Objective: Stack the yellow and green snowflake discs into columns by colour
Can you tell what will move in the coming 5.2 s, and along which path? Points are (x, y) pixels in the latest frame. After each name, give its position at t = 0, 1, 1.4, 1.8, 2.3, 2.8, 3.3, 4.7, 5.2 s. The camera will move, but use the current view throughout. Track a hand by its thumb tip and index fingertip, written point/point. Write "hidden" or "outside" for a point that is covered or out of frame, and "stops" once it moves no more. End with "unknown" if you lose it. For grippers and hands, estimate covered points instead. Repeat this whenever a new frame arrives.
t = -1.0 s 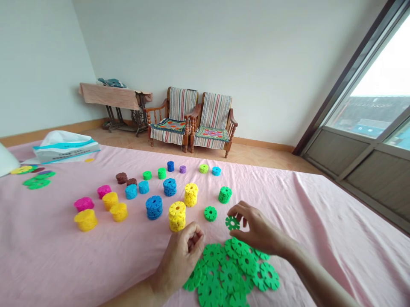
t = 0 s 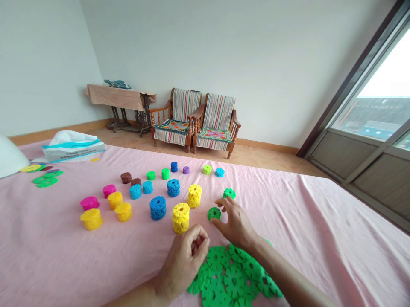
green snowflake disc: hidden (245, 247) (218, 211) (215, 211) (215, 212) (215, 212) hidden hidden hidden
green snowflake disc: hidden hidden hidden hidden (235, 250) (237, 251) (216, 209) hidden hidden
left hand: (210, 240)/(207, 250) (212, 239)/(207, 250) (210, 240)/(207, 250) (210, 240)/(207, 250) (210, 239)/(207, 250) (210, 239)/(207, 250) (209, 241)/(207, 250) (214, 219)/(234, 213) (217, 220)/(227, 218)
right hand: (215, 218)/(215, 205) (253, 255)/(240, 240) (219, 217)/(220, 208) (216, 216)/(218, 209) (232, 247)/(227, 233) (245, 264)/(237, 246) (216, 216)/(218, 208) (243, 208)/(236, 207) (246, 207)/(238, 205)

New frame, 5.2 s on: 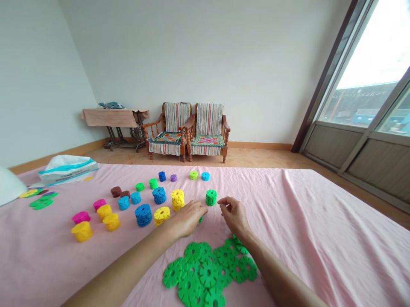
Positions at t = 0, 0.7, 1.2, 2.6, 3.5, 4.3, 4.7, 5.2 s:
green snowflake disc: (172, 274) (172, 274) hidden (175, 277) (185, 235) (198, 211) (195, 212) (191, 213)
left hand: (198, 220)/(208, 217) (197, 223)/(208, 215) (193, 235)/(187, 207) (180, 298)/(192, 267) (185, 229)/(195, 220) (176, 229)/(181, 237) (176, 230)/(181, 240) (175, 229)/(179, 240)
right hand: (223, 205)/(218, 204) (223, 208)/(217, 207) (215, 219)/(203, 207) (215, 214)/(209, 210) (186, 244)/(182, 227) (195, 217)/(197, 207) (193, 218)/(194, 209) (195, 230)/(196, 227)

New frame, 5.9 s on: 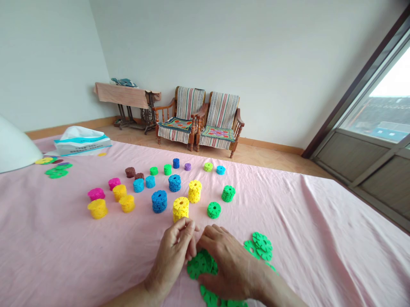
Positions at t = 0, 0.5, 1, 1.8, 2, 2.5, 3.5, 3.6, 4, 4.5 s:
green snowflake disc: hidden (205, 265) (216, 210) (214, 207) stops
green snowflake disc: hidden hidden hidden hidden (201, 262) (201, 262) (205, 256) (205, 256) (205, 237) (202, 238)
left hand: (197, 221)/(198, 232) (197, 222)/(198, 233) (196, 221)/(197, 231) (197, 222)/(198, 232) (198, 221)/(199, 231) (197, 222)/(199, 230) (204, 231)/(204, 234) (204, 232)/(203, 232) (207, 231)/(201, 245) (203, 226)/(198, 239)
right hand: (204, 283)/(196, 261) (198, 286)/(195, 261) (217, 218)/(218, 208) (217, 212)/(219, 206) (220, 253)/(212, 239) (209, 276)/(202, 259) (217, 270)/(207, 251) (217, 266)/(208, 249) (210, 247)/(204, 229) (207, 256)/(199, 233)

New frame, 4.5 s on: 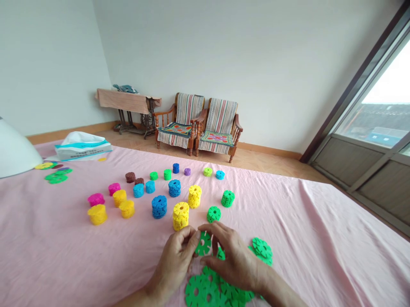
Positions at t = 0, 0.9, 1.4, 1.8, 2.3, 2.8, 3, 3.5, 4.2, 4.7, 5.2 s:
green snowflake disc: (203, 243) (214, 211) (214, 211) (214, 211) (214, 211) hidden hidden hidden hidden hidden hidden
green snowflake disc: hidden hidden hidden (230, 280) (205, 241) (217, 211) (214, 209) (214, 210) (214, 210) (214, 210) hidden
green snowflake disc: hidden hidden hidden hidden hidden (228, 263) (228, 263) (228, 263) (217, 249) (211, 234) (215, 209)
left hand: (203, 231)/(199, 245) (202, 231)/(201, 246) (203, 231)/(202, 246) (205, 233)/(204, 248) (206, 234)/(200, 248) (202, 231)/(202, 244) (204, 232)/(203, 246) (204, 233)/(203, 246) (214, 244)/(209, 249) (205, 233)/(204, 246) (205, 233)/(204, 248)
right hand: (208, 262)/(199, 238) (214, 217)/(215, 207) (225, 242)/(224, 236) (238, 287)/(233, 271) (208, 258)/(202, 233) (215, 218)/(217, 207) (213, 215)/(216, 206) (217, 216)/(218, 208) (223, 252)/(225, 250) (211, 245)/(209, 226) (213, 214)/(216, 205)

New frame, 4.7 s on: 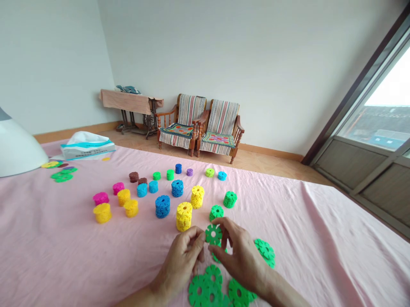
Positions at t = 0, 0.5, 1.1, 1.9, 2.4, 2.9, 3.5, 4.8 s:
green snowflake disc: (214, 234) (217, 209) (217, 209) (217, 209) (217, 209) (217, 209) hidden hidden
green snowflake disc: (220, 254) (220, 254) (220, 254) (215, 243) (213, 233) (208, 236) (218, 209) (217, 210)
left hand: (209, 233)/(207, 246) (208, 233)/(207, 248) (208, 233)/(206, 244) (213, 239)/(205, 255) (208, 232)/(202, 246) (209, 232)/(203, 246) (208, 233)/(206, 246) (208, 234)/(206, 248)
right hand: (214, 245)/(212, 226) (216, 214)/(219, 206) (229, 232)/(229, 232) (218, 246)/(215, 236) (213, 234)/(213, 232) (209, 254)/(205, 228) (217, 214)/(219, 204) (227, 217)/(220, 203)

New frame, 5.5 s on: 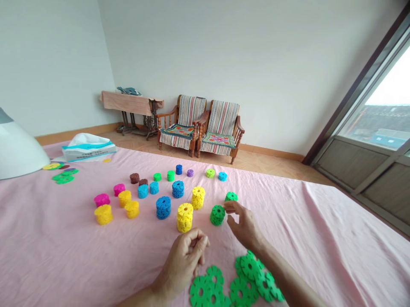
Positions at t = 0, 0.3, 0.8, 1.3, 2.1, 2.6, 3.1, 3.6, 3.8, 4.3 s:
green snowflake disc: hidden (249, 260) (249, 260) (248, 258) (220, 250) (220, 221) (218, 210) stops
left hand: (210, 236)/(206, 249) (211, 236)/(208, 248) (210, 236)/(209, 250) (211, 237)/(208, 250) (218, 246)/(214, 257) (208, 232)/(207, 246) (210, 235)/(207, 249) (209, 236)/(207, 248) (210, 240)/(210, 224) (221, 242)/(214, 212)
right hand: (231, 217)/(223, 206) (258, 267)/(246, 257) (257, 275)/(241, 250) (253, 262)/(246, 250) (223, 246)/(222, 243) (215, 230)/(217, 215) (216, 215)/(218, 206) (224, 212)/(224, 205) (235, 220)/(227, 218) (233, 223)/(225, 226)

